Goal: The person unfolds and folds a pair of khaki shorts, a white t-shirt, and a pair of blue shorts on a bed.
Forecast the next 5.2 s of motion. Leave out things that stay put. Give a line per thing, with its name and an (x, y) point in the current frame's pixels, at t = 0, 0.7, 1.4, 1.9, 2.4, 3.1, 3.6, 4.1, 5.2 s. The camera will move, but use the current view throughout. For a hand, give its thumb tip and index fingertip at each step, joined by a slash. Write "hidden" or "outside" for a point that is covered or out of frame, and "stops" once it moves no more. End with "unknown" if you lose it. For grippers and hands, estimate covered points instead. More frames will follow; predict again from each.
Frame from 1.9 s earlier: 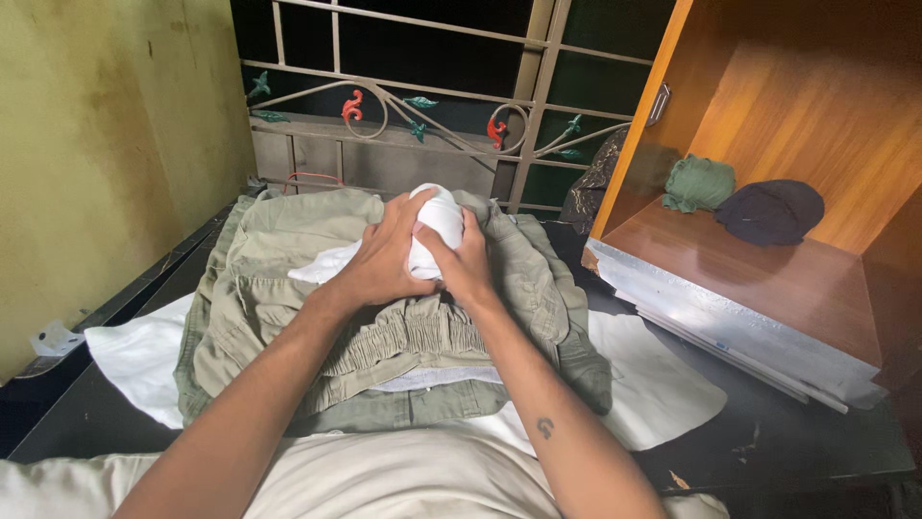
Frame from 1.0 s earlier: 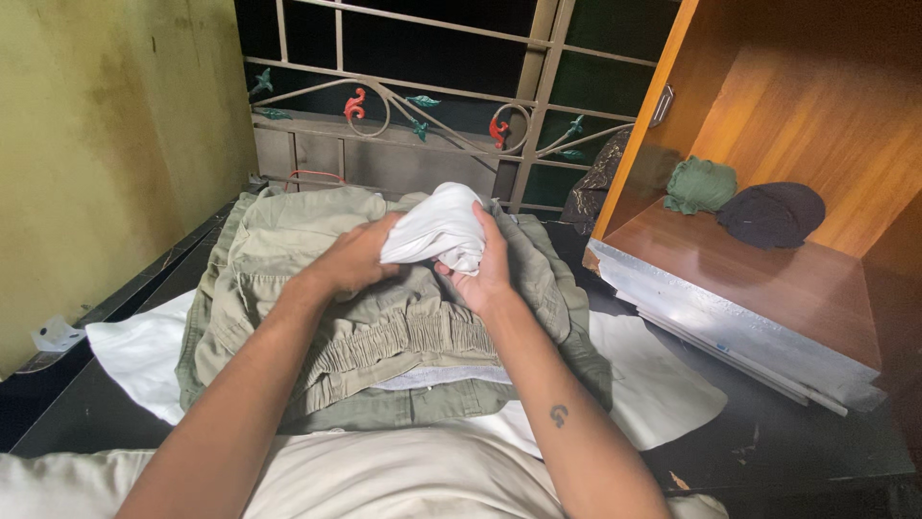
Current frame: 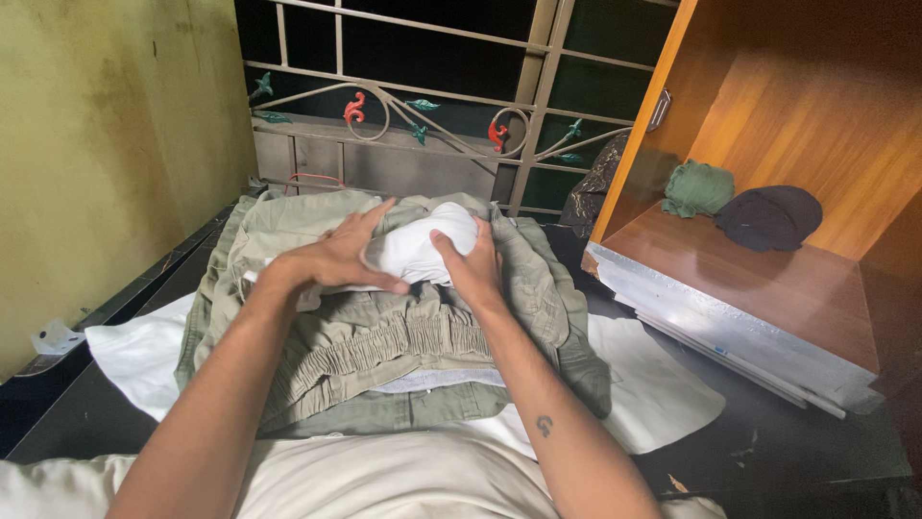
white t-shirt: (418, 248) (420, 228) (433, 229) (397, 223) (414, 242) (414, 243) (430, 229) (394, 227) (416, 254)
left hand: (398, 303)/(389, 201) (426, 260)/(413, 182) (361, 281)/(367, 251) (292, 235)/(301, 196) (338, 283)/(329, 243) (374, 250)/(365, 186) (364, 264)/(373, 240) (272, 238)/(299, 205) (396, 290)/(385, 239)
right hand: (433, 237)/(470, 215) (452, 210)/(432, 220) (493, 205)/(456, 211) (467, 216)/(466, 224) (466, 220)/(471, 226) (463, 218)/(469, 220) (472, 208)/(445, 218) (455, 218)/(457, 222) (431, 234)/(464, 212)

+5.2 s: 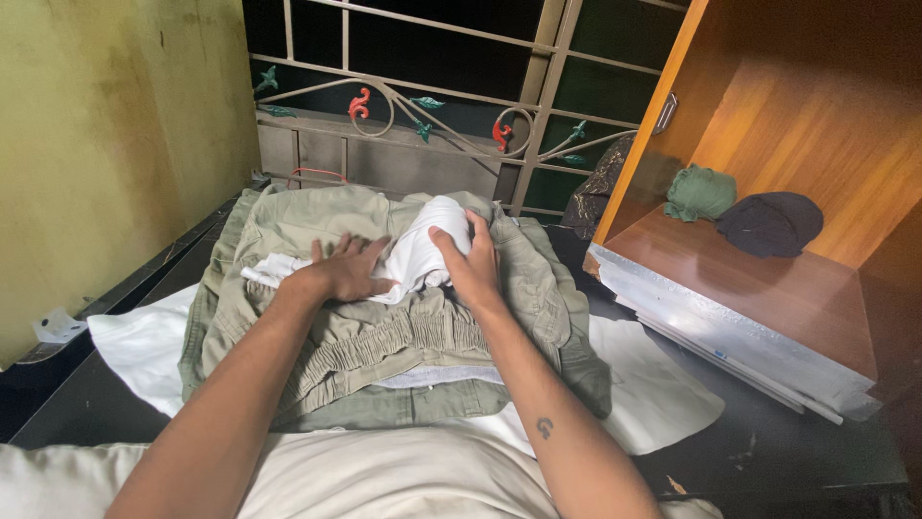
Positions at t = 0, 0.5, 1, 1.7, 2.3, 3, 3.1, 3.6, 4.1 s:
white t-shirt: (418, 251) (421, 247) (409, 240) (413, 242) (441, 230) (422, 224) (415, 228) (396, 252) (395, 245)
left hand: (397, 287)/(387, 236) (414, 214)/(410, 200) (383, 196)/(392, 189) (393, 203)/(399, 188) (447, 262)/(418, 195) (351, 243)/(370, 206) (336, 243)/(355, 207) (341, 279)/(332, 250) (350, 281)/(337, 225)
right hand: (434, 231)/(467, 210) (427, 232)/(447, 209) (442, 228)/(436, 216) (448, 218)/(418, 228) (483, 209)/(444, 214) (473, 212)/(469, 213) (454, 221)/(488, 211) (419, 254)/(464, 217) (428, 242)/(468, 226)

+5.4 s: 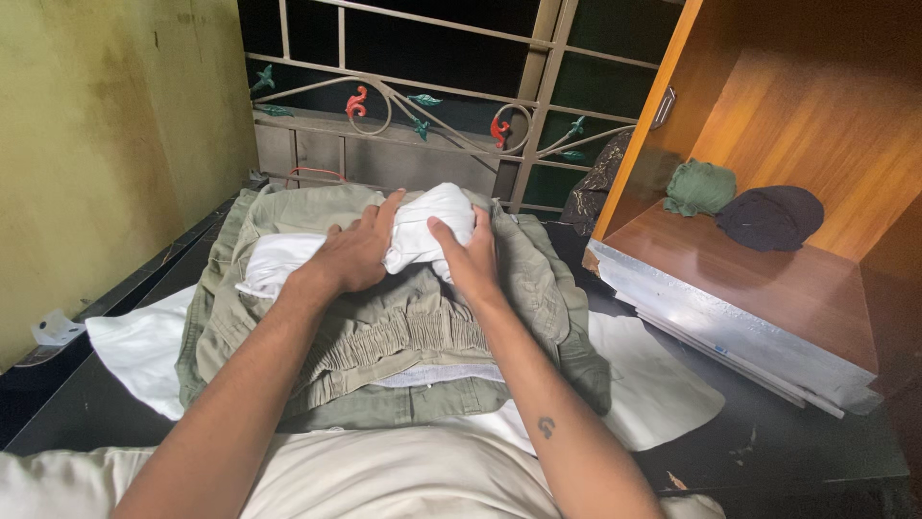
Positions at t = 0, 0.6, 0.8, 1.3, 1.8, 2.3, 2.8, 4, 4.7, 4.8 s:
white t-shirt: (412, 235) (399, 254) (399, 253) (413, 238) (414, 248) (416, 248) (420, 234) (415, 244) (419, 231) (419, 233)
left hand: (375, 265)/(397, 191) (392, 296)/(380, 214) (392, 304)/(385, 211) (425, 215)/(420, 195) (409, 207)/(418, 197) (416, 214)/(403, 184) (398, 262)/(401, 207) (426, 277)/(406, 184) (431, 283)/(407, 172) (429, 286)/(408, 170)
right hand: (432, 221)/(459, 202) (430, 252)/(465, 207) (430, 252)/(464, 206) (410, 251)/(438, 199) (440, 207)/(461, 179) (437, 216)/(427, 213) (467, 206)/(438, 209) (423, 233)/(451, 225) (456, 213)/(430, 213) (455, 212)/(427, 212)

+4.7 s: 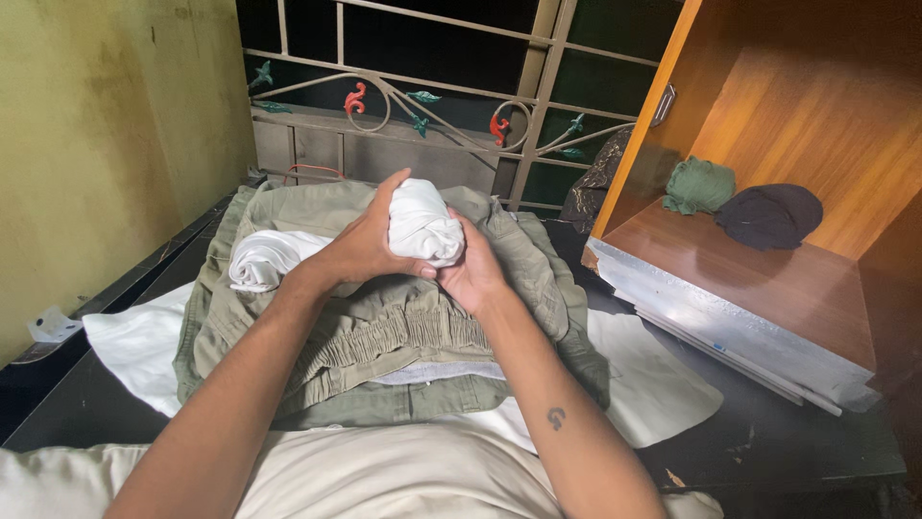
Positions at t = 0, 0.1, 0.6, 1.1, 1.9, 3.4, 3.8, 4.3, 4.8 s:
white t-shirt: (418, 229) (418, 231) (408, 240) (413, 256) (426, 232) (402, 243) (405, 243) (399, 226) (387, 244)
left hand: (430, 282)/(406, 170) (428, 284)/(407, 168) (368, 251)/(396, 183) (383, 295)/(410, 211) (406, 235)/(428, 199) (406, 212)/(404, 216) (407, 225)/(409, 213) (355, 176)/(373, 180) (367, 219)/(362, 213)
right hand: (455, 211)/(429, 211) (454, 210)/(427, 210) (434, 223)/(431, 215) (436, 242)/(453, 229) (471, 209)/(451, 212) (413, 237)/(454, 195) (415, 239)/(444, 192) (485, 214)/(479, 201) (441, 226)/(436, 229)

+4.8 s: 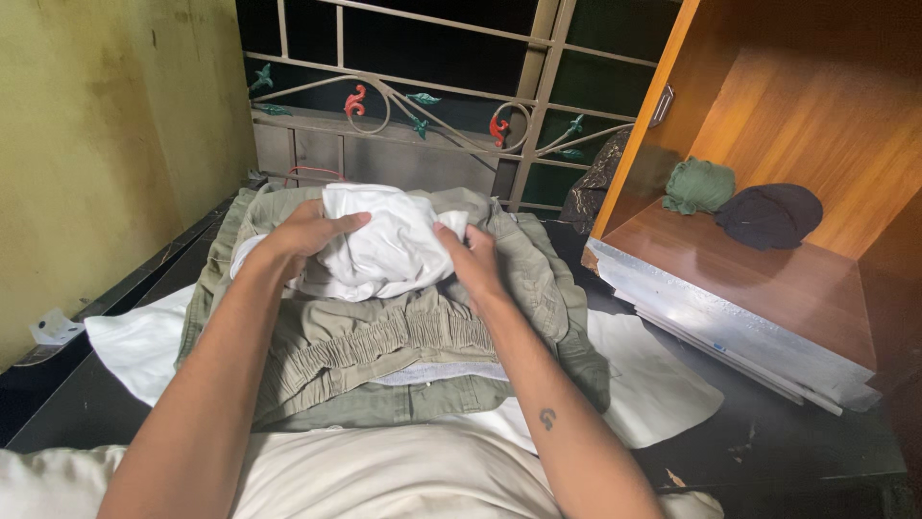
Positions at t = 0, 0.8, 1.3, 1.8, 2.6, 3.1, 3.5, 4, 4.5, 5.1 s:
white t-shirt: (386, 245) (396, 225) (403, 187) (412, 111) (421, 93) (448, 141) (440, 212) (426, 229) stops
left hand: (367, 220)/(362, 214) (345, 185)/(336, 175) (353, 135)/(347, 135) outside outside outside/(384, 10) (395, 146)/(391, 171) (390, 203)/(389, 206) (403, 217)/(387, 223) (416, 222)/(414, 235)
right hand: (440, 227)/(435, 230) (484, 212)/(475, 214) (492, 176)/(480, 173) (537, 23)/(516, 16) outside (563, 24)/(542, 27) (514, 166)/(506, 168) (471, 217)/(514, 200) (455, 214)/(462, 212) (401, 253)/(427, 207)

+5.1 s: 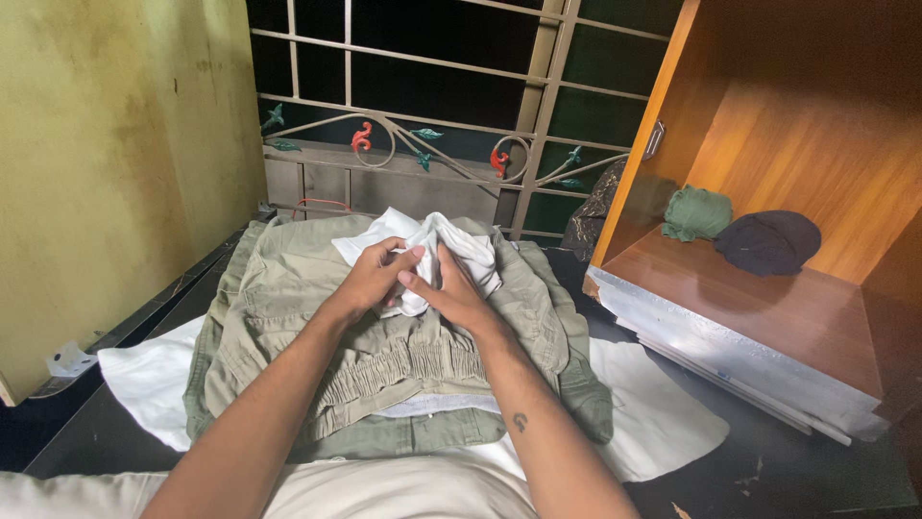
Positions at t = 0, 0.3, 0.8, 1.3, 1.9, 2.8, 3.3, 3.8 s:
white t-shirt: (425, 257) (423, 256) (418, 261) (418, 256) (418, 259) (398, 248) (414, 200) (407, 130)
left hand: (418, 251)/(417, 263) (406, 244)/(410, 264) (404, 254)/(400, 254) (420, 269)/(419, 259) (393, 251)/(400, 256) (276, 202)/(286, 209) (242, 103)/(258, 117) outside
right hand: (403, 280)/(429, 236) (413, 270)/(440, 230) (433, 254)/(440, 243) (426, 262)/(440, 243) (445, 256)/(451, 244) (520, 242)/(519, 252) (575, 171)/(577, 174) (614, 57)/(605, 56)

